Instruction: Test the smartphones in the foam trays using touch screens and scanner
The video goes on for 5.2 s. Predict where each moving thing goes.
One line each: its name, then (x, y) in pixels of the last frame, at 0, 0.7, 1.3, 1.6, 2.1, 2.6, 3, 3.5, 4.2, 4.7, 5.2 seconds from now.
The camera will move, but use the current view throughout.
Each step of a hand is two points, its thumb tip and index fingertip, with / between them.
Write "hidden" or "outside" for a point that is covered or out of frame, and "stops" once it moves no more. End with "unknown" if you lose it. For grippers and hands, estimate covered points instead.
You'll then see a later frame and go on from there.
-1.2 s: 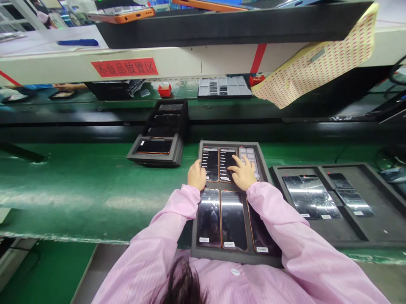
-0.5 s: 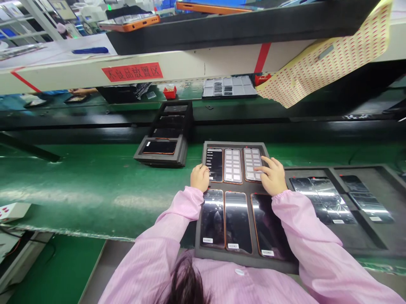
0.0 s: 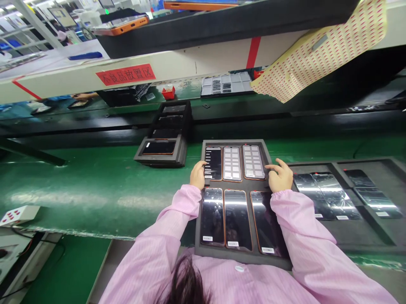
left hand: (200, 169)/(208, 164) (201, 171)/(205, 166) (195, 188)/(195, 178) stops
right hand: (272, 172)/(264, 167) (271, 173)/(264, 168) (258, 158)/(251, 153) (250, 151)/(243, 147) (260, 176)/(248, 178) (254, 161)/(244, 156) (254, 149)/(246, 146) (266, 151)/(257, 149) (265, 155)/(256, 152) (260, 160)/(251, 157) (267, 162)/(257, 157)

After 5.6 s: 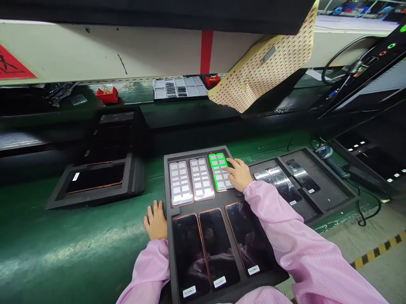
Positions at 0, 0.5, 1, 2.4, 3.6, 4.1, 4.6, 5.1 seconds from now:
right hand: (231, 175)/(221, 170) (223, 179)/(214, 175) (240, 179)/(229, 175) (238, 183)/(229, 180) (235, 187)/(225, 185) (226, 167)/(217, 164) (218, 159)/(211, 156) (217, 164)/(209, 160)

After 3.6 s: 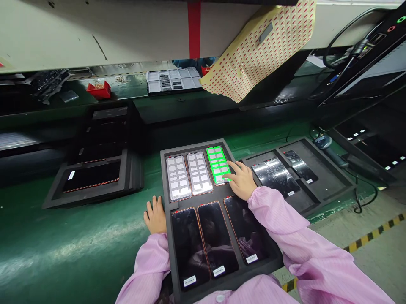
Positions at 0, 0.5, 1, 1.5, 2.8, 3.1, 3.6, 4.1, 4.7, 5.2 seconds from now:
right hand: (232, 180)/(223, 178) (224, 160)/(215, 158) (216, 153)/(208, 150) (215, 158)/(207, 155) (241, 183)/(230, 180) (236, 170)/(227, 167) (227, 151)/(219, 149) (226, 148)/(217, 146) (228, 175)/(219, 176) (217, 169)/(218, 152)

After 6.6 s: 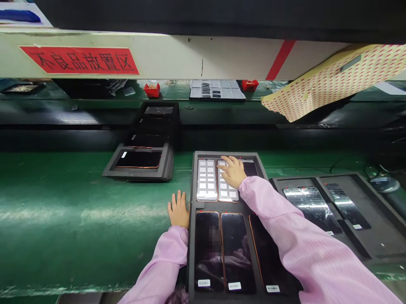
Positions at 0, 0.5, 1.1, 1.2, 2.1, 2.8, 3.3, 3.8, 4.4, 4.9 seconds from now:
right hand: (224, 173)/(217, 168) (230, 197)/(218, 191) (242, 206)/(229, 200) (245, 206)/(232, 201) (239, 169)/(231, 166) (224, 167)/(216, 164) (238, 173)/(229, 168) (240, 176)/(231, 173) (228, 180)/(219, 176) (243, 183)/(234, 180)

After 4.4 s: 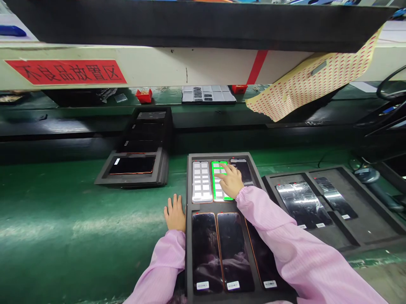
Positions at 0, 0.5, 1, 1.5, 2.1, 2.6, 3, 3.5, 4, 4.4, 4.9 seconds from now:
right hand: (222, 180)/(214, 177) (237, 182)/(229, 180) (221, 185)/(214, 181) (231, 188)/(221, 183) (237, 193)/(227, 190) (226, 197)/(216, 191) (240, 197)/(230, 194) (232, 201)/(221, 197) (229, 181)/(220, 178) (225, 167)/(218, 164) (210, 167)/(202, 164)

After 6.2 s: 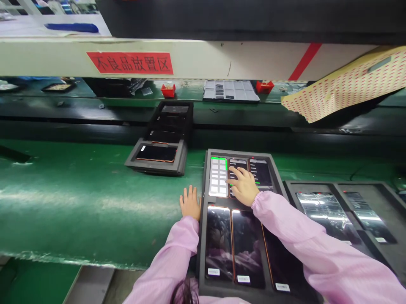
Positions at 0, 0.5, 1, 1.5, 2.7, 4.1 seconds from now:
right hand: (234, 186)/(225, 184) (232, 202)/(220, 197) (219, 197)/(209, 192) (228, 191)/(218, 186) (218, 183)/(210, 180) (221, 175)/(215, 173)

